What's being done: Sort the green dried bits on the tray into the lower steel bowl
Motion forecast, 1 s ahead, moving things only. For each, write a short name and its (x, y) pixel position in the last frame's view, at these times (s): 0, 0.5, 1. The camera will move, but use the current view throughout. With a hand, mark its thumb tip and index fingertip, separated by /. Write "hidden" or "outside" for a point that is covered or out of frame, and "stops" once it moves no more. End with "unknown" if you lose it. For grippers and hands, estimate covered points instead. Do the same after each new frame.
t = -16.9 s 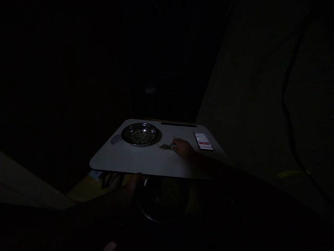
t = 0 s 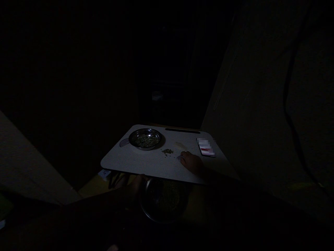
small grey scraper: (180, 158) (175, 156) (173, 155)
right hand: (182, 158)/(182, 156) (177, 155)/(179, 154) (173, 155)/(175, 153)

